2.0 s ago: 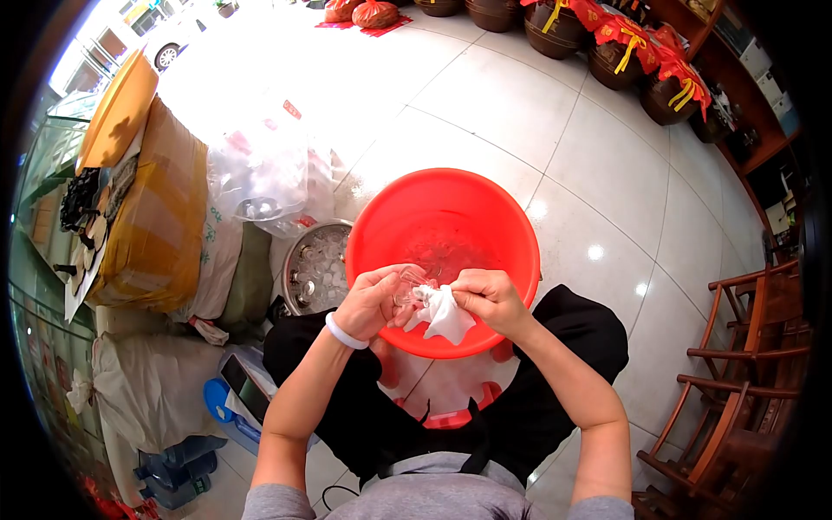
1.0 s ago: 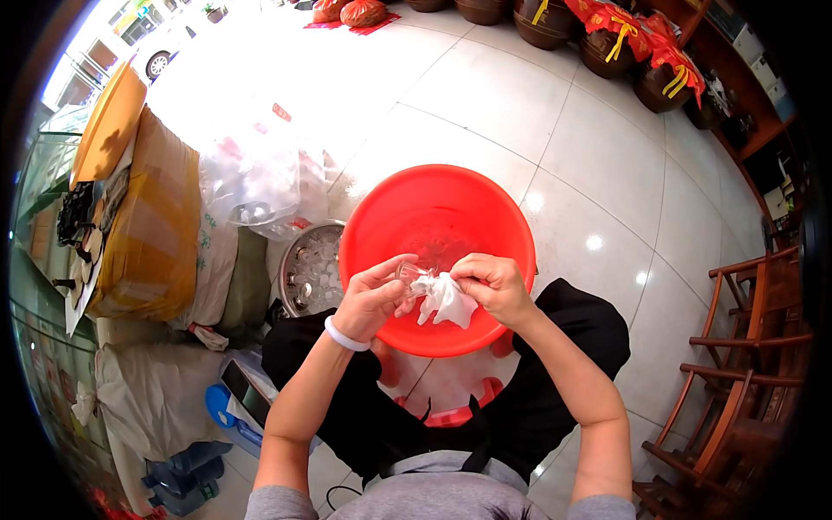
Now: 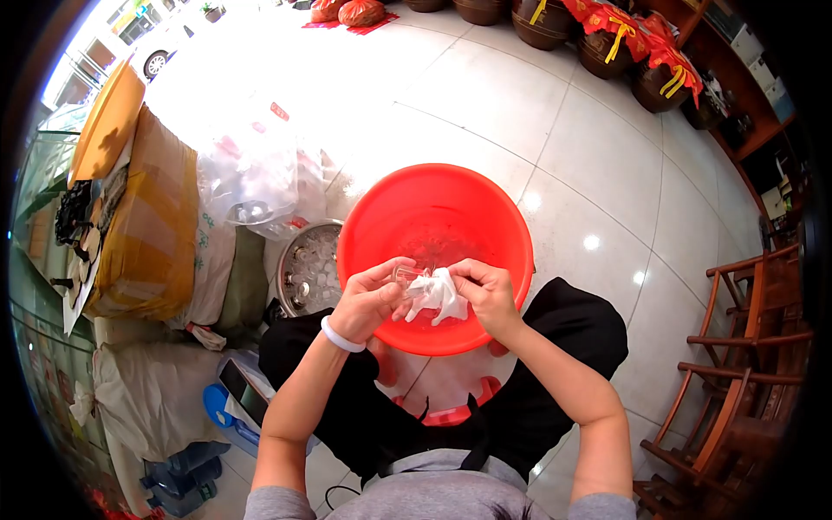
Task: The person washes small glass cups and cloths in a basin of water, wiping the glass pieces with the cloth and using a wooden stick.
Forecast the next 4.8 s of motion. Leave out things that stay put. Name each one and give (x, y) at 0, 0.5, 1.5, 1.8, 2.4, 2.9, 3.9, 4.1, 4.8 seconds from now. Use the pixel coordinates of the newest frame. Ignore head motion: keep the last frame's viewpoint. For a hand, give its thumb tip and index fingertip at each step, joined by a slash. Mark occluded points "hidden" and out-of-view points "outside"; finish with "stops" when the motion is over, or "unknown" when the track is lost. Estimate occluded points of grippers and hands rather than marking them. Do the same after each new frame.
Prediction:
white cloth: (438, 295) (445, 288) (442, 279) (438, 277) (480, 241) (462, 266) (501, 204) (490, 209) (496, 213)
thin wooden stick: hidden hidden (458, 261) (436, 271) (479, 231) (466, 237) (489, 222) stops
small clear glass cup: (407, 279) (411, 276) (400, 275) (399, 276) (389, 269) (387, 265) hidden hidden hidden
left hand: (398, 282)/(413, 265) (406, 292)/(410, 254) (394, 265)/(408, 264) (385, 258)/(409, 265) (369, 255)/(399, 267) (371, 254)/(401, 272) (409, 271)/(413, 268) stops
right hand: (451, 282)/(445, 280) (457, 268)/(446, 268) (470, 258)/(464, 260) (457, 263)/(448, 262) (496, 232)/(489, 232) (489, 238)/(484, 241) (516, 219)/(516, 219) stops

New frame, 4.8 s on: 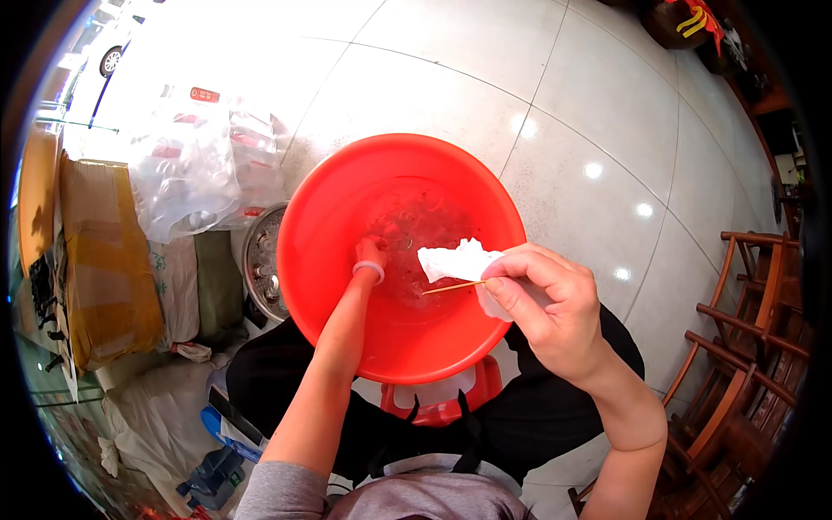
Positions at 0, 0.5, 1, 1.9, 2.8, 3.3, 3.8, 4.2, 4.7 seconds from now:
white cloth: (462, 264) (468, 257) (482, 280) (484, 271) (477, 283) (484, 281) (469, 284) (445, 290) (375, 282)
thin wooden stick: (452, 287) (457, 279) (473, 285) (463, 271) (455, 281) (465, 273) (449, 275) (434, 258) (373, 279)
small clear glass cup: hidden hidden (389, 252) (382, 285) (386, 293) (387, 311) (365, 285) (361, 289) (267, 279)
left hand: (381, 249)/(384, 244) (385, 247)/(383, 241) (401, 236)/(398, 244) (392, 291)/(388, 277) (388, 303)/(387, 283) (378, 315)/(394, 289) (365, 296)/(364, 282) (361, 301)/(354, 282) (276, 288)/(262, 280)
right hand: (496, 283)/(501, 279) (501, 278)/(504, 277) (512, 280)/(506, 279) (510, 261)/(507, 251) (497, 274)/(498, 273) (500, 267)/(498, 263) (487, 273)/(485, 267) (469, 265)/(467, 258) (400, 274)/(398, 270)

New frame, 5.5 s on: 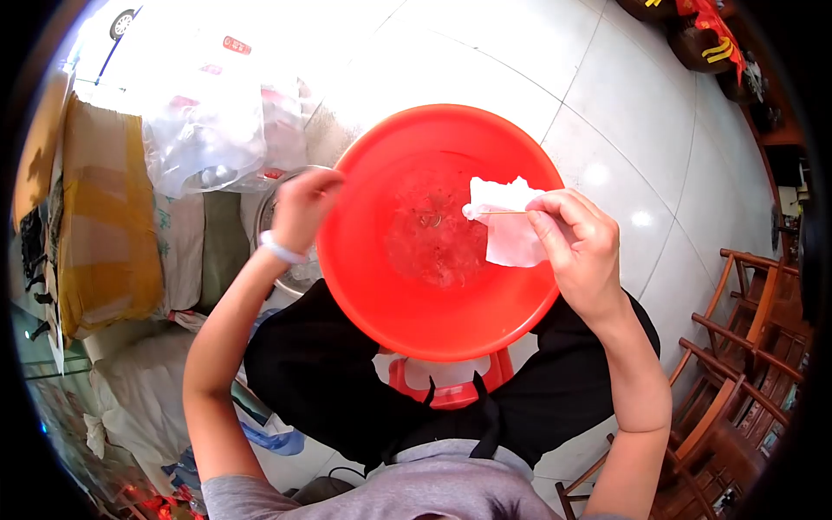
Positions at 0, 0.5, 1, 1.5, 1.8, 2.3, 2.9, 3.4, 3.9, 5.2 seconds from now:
white cloth: (507, 221) (572, 229) (590, 209) (593, 223) (579, 228) (540, 241) (498, 268) (515, 258) (465, 244) (485, 211)
thin wooden stick: (503, 213) (562, 230) (578, 226) (583, 230) (572, 230) (532, 218) (485, 238) (504, 223) (437, 248) hidden
small clear glass cup: hidden hidden hidden (490, 248) (444, 263) (446, 254) (443, 275) (450, 262) hidden (500, 239)
left hand: (338, 192)/(343, 182) (442, 245)/(442, 242) (449, 258)/(444, 246) (488, 229)/(498, 241) (452, 262)/(447, 259) (428, 229)/(461, 248) (427, 242)/(467, 270) (465, 285)/(451, 234) (512, 279)/(499, 242) (514, 275)/(500, 227)
right hand: (539, 214)/(540, 211) (591, 235)/(594, 233) (604, 236)/(608, 233) (609, 233)/(606, 235) (603, 230)/(600, 226) (559, 221)/(553, 217) (524, 239)/(512, 240) (537, 229)/(527, 233) (481, 244)/(472, 238) (533, 189)/(515, 192)

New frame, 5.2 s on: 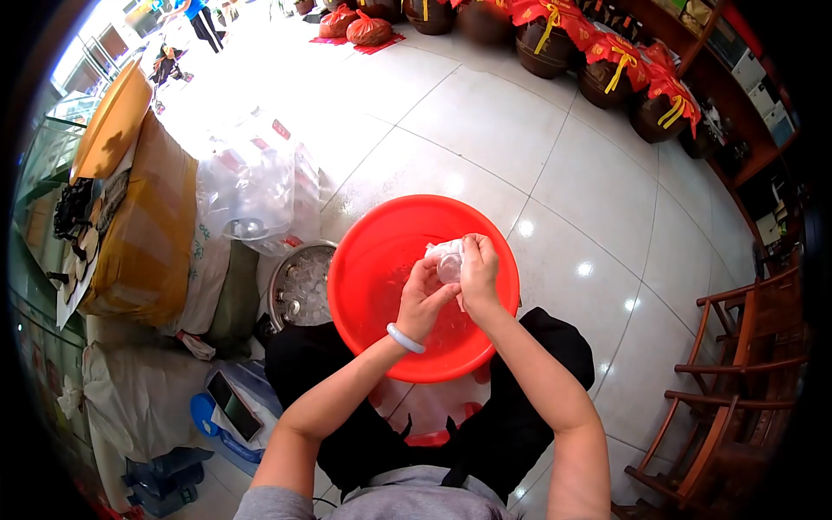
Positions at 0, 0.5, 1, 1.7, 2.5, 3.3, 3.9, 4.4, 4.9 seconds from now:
white cloth: (442, 253) (432, 272) (430, 250) (435, 269) (429, 287) (437, 265) (445, 284) (428, 289) (446, 334)
small clear glass cup: (449, 265) (419, 248) (425, 271) (442, 284) (440, 278) (430, 274) (429, 279) (427, 293) (433, 299)
left hand: (458, 287)/(449, 259) (426, 259)/(411, 249) (437, 279)/(426, 265) (440, 289)/(449, 275) (450, 292)/(432, 270) (437, 287)/(429, 263) (427, 284)/(431, 265) (423, 278)/(435, 293) (444, 308)/(431, 283)
right hand: (471, 237)/(461, 241) (449, 260)/(447, 264) (441, 259)/(437, 258) (444, 249)/(438, 258) (453, 259)/(446, 263) (446, 260)/(447, 260) (451, 259)/(444, 264) (436, 274)/(439, 273) (438, 282)/(435, 296)

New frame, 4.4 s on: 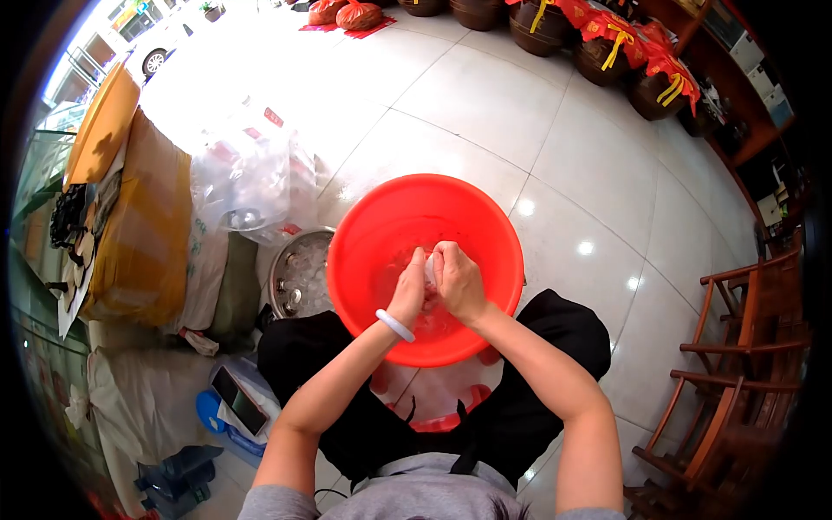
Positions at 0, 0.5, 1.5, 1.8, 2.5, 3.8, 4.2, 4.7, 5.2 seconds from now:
white cloth: (430, 269) (451, 316) (447, 308) (440, 273) (466, 265) (492, 250) stops
thin wooden stick: hidden hidden hidden hidden (446, 230) (475, 225) stops
small clear glass cup: (429, 274) (435, 280) (429, 271) (421, 269) (404, 251) hidden hidden hidden hidden
left hand: (424, 259)/(438, 273) (448, 289)/(433, 264) (427, 270)/(426, 262) (399, 246)/(419, 252) (390, 235)/(412, 243) (419, 286)/(422, 276) stops
right hand: (437, 253)/(441, 252) (440, 262)/(437, 277) (443, 253)/(441, 263) (449, 239)/(450, 242) (468, 240)/(468, 240) (497, 235)/(497, 234) stops

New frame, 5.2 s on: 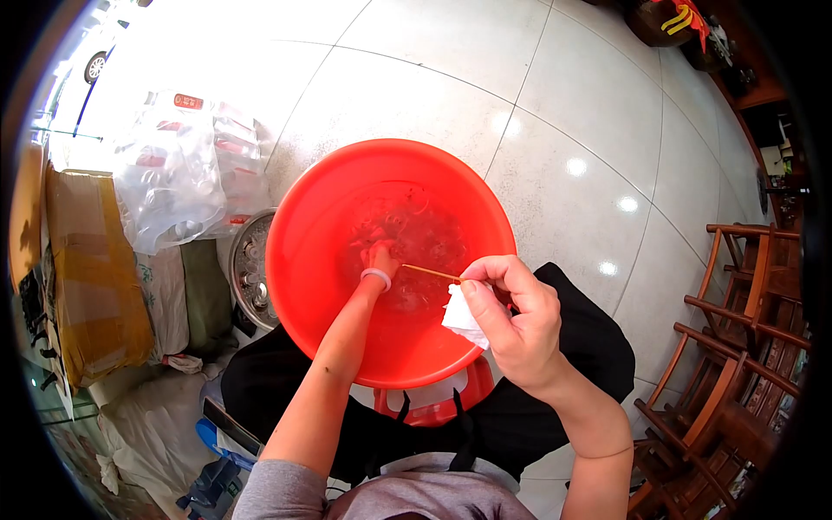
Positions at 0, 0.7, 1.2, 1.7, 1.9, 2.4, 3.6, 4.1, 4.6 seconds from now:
white cloth: (464, 314) (463, 313) (461, 318) (459, 316) (459, 315) (455, 320) (434, 326) stops
thin wooden stick: (433, 271) (431, 269) (429, 270) (431, 276) (433, 275) (428, 282) (396, 289) stops
small clear glass cup: hidden hidden hidden (382, 272) (383, 281) hidden hidden hidden (403, 316)
left hand: (398, 262)/(394, 247) (394, 259)/(394, 247) (403, 260)/(402, 257) (387, 259)/(382, 266) (393, 273)/(378, 269) (380, 289)/(378, 275) (395, 306)/(399, 293) (399, 318)/(404, 303) (396, 300)/(398, 309)

